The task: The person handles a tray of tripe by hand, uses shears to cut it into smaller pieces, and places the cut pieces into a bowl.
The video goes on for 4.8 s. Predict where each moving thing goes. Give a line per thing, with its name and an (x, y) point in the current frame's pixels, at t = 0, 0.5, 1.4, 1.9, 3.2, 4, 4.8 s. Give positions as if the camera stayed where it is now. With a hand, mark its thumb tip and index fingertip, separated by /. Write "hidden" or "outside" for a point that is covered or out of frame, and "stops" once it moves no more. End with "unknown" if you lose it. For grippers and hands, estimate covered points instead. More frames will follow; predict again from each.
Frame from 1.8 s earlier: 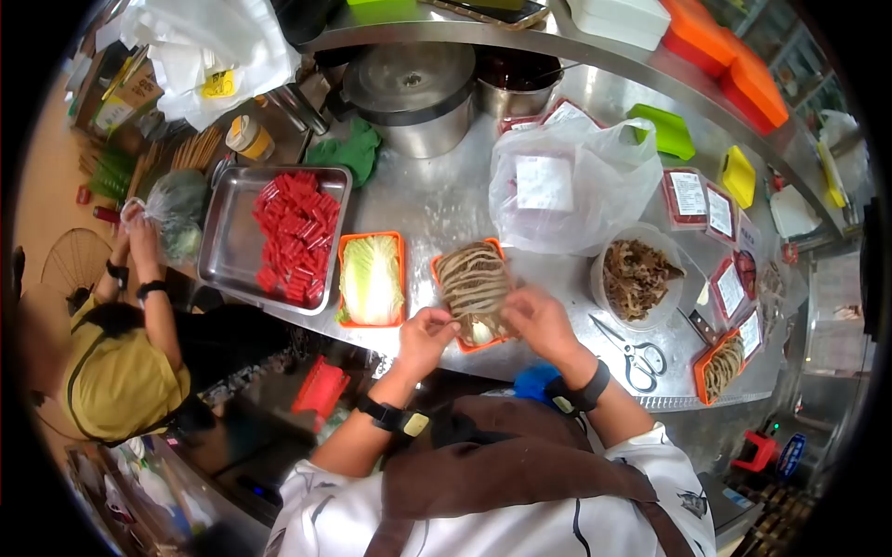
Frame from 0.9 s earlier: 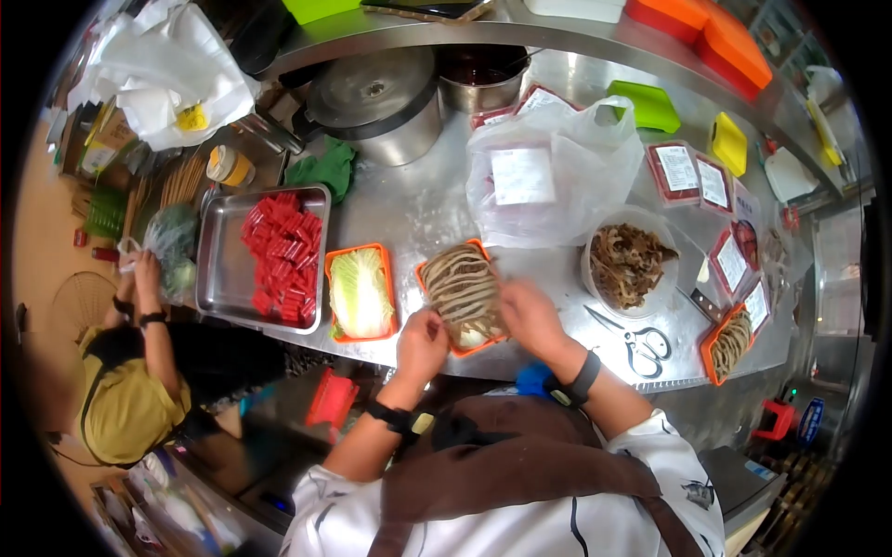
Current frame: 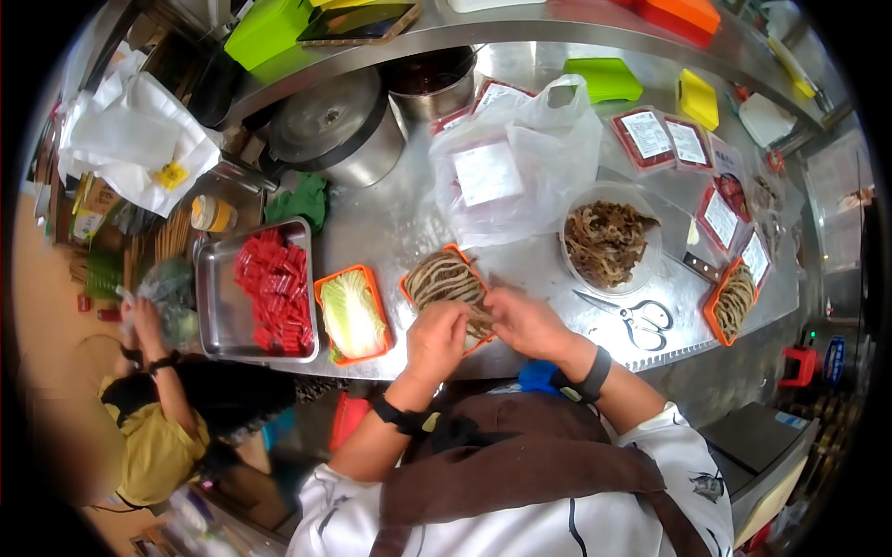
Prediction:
left hand: (461, 314)/(465, 304) (461, 315)/(469, 303) (473, 308)/(476, 301) (475, 307)/(477, 302) (485, 305)/(488, 289) (491, 310)/(492, 308) (488, 323)/(493, 306)
right hand: (496, 321)/(489, 299) (497, 318)/(494, 304) (505, 307)/(496, 294) (495, 318)/(494, 314) (498, 323)/(499, 321) (504, 326)/(506, 315) (500, 326)/(497, 322)

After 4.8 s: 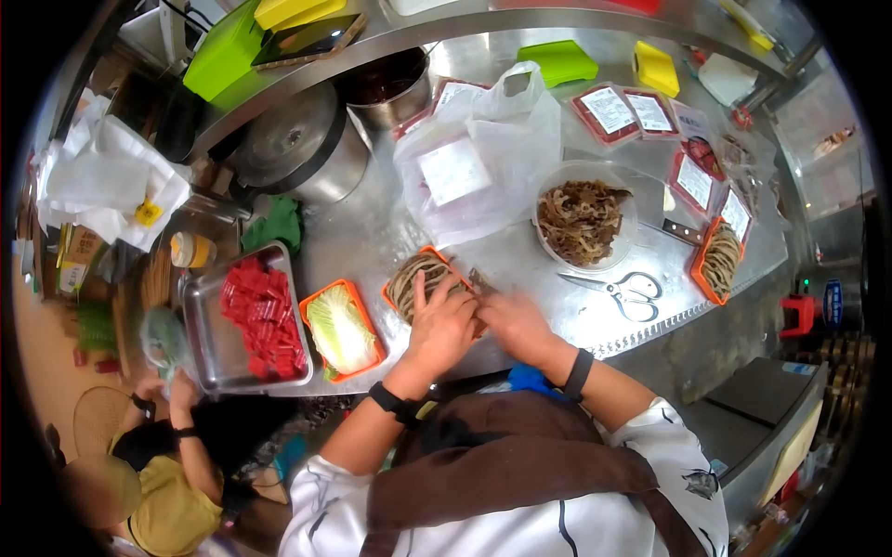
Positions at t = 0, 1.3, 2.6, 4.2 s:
handful of tripe strips: hidden (597, 214) (565, 251) (555, 277)
left hand: (474, 318)/(477, 301) (465, 325)/(468, 310) (548, 301)/(548, 268) (507, 328)/(496, 289)
right hand: (487, 320)/(484, 316) (615, 211)/(614, 207) (571, 272)/(551, 263) (585, 320)/(541, 283)

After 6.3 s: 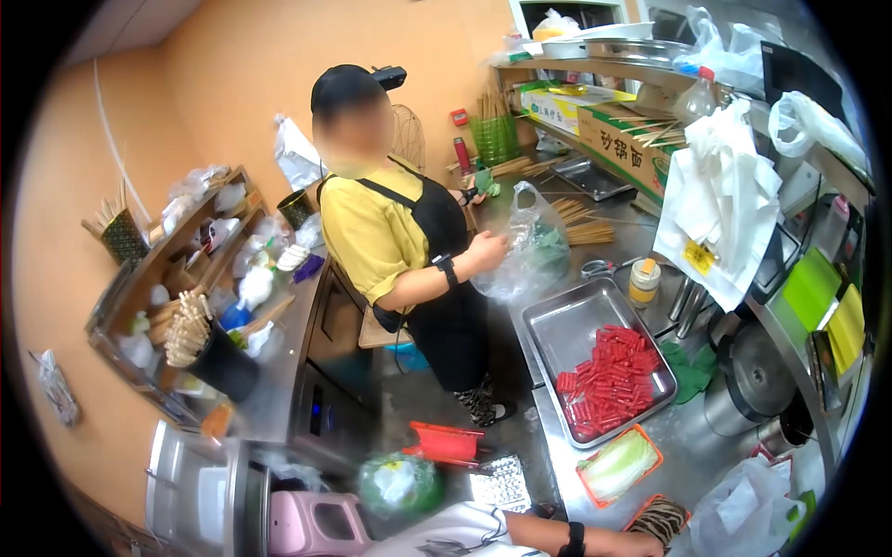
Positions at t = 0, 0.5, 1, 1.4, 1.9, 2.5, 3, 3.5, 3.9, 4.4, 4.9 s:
long strip of tripe: hidden hidden hidden outside outside (633, 549) (640, 548) (641, 550) (642, 554) (645, 552) outside

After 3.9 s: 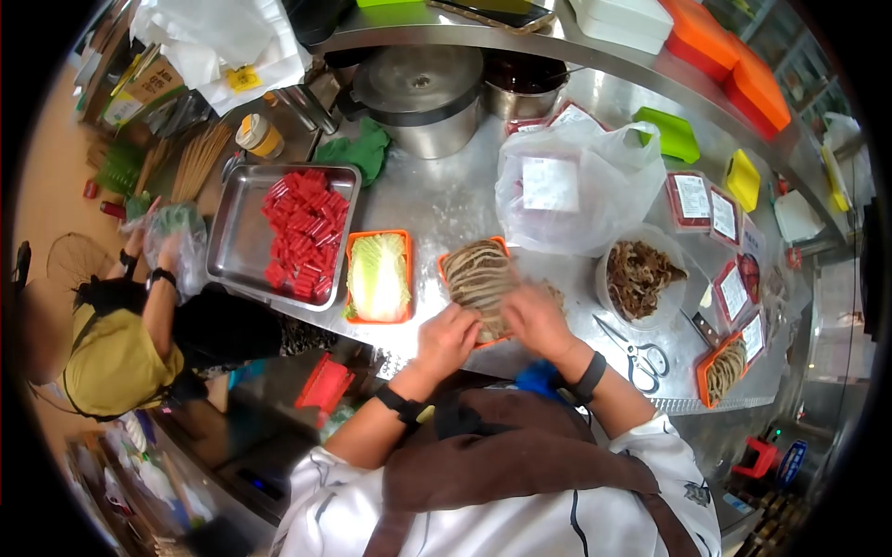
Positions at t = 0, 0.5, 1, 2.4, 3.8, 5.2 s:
metal kitchen shears: (631, 351) (631, 351) (631, 351) (644, 354) (578, 363) (574, 364)
long strip of tripe: (492, 319) (495, 313) (521, 308) hidden hidden hidden
left hand: (480, 321)/(476, 316) (480, 316)/(476, 315) (505, 315)/(515, 303) (520, 306)/(528, 299) stops
right hand: (505, 309)/(505, 302) (513, 305)/(517, 298) (548, 302)/(545, 292) (642, 358)/(648, 343) (562, 370)/(559, 381) (550, 370)/(550, 383)

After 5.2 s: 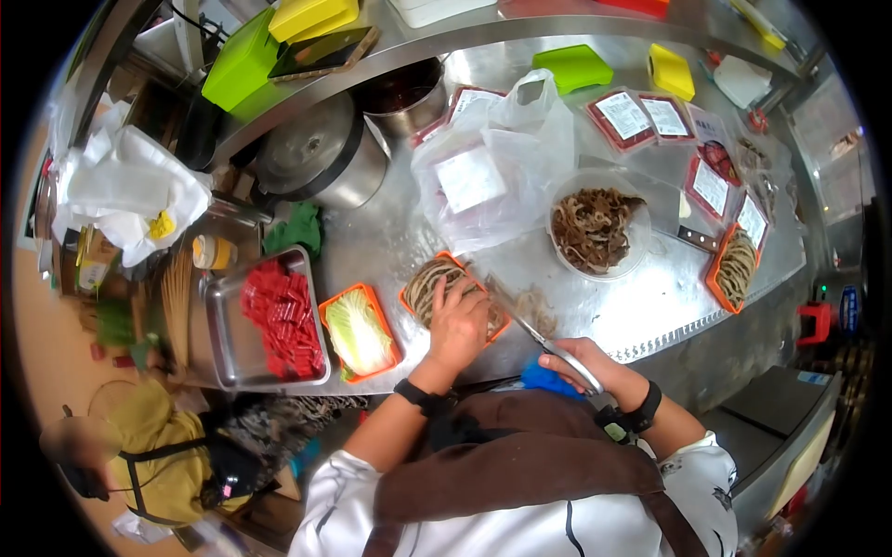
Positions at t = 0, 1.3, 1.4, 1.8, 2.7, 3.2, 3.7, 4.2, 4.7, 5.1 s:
metal kitchen shears: (549, 347) (536, 348) (533, 345) (533, 341) (537, 348) (547, 356) (564, 337) (539, 336) (550, 352) (597, 318)
right hand: (538, 357)/(548, 367) (525, 360)/(543, 374) (520, 359)/(538, 371) (521, 368)/(544, 350) (524, 363)/(546, 355) (534, 370)/(556, 377) (545, 350)/(560, 347) (540, 361)/(548, 345) (558, 378)/(571, 358) (598, 341)/(610, 311)

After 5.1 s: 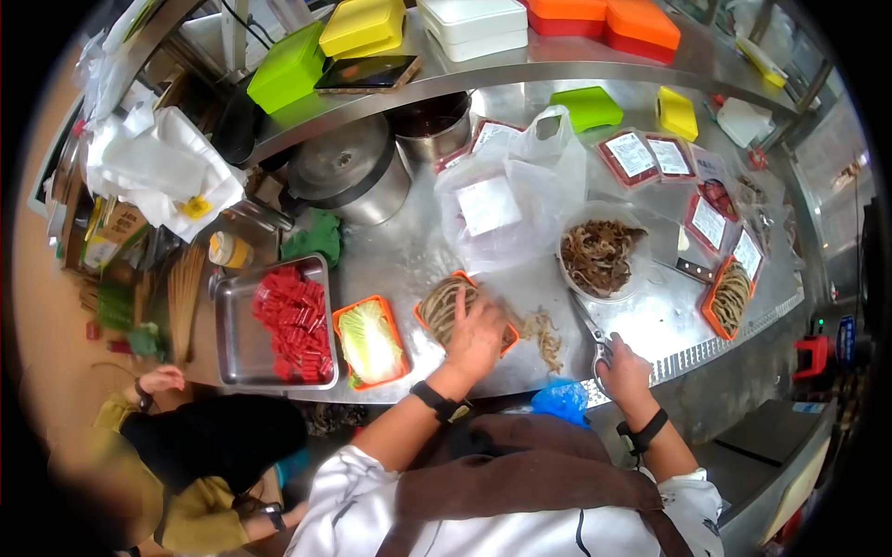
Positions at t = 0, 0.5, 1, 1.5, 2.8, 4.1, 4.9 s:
handful of tripe strips: (544, 336) (540, 333) (518, 320) (518, 338) (474, 354) (487, 345) (503, 330)
left hand: (503, 325)/(498, 325) (494, 327)/(495, 319) (507, 340)/(506, 306) (505, 340)/(516, 336) (454, 355)/(446, 354) (471, 357)/(456, 350) (496, 323)/(495, 319)
right hand: (598, 362)/(611, 334) (543, 323)/(542, 320) (527, 320)/(530, 319) (532, 325)/(527, 327) (488, 339)/(492, 335) (520, 325)/(516, 321) (514, 325)/(517, 318)

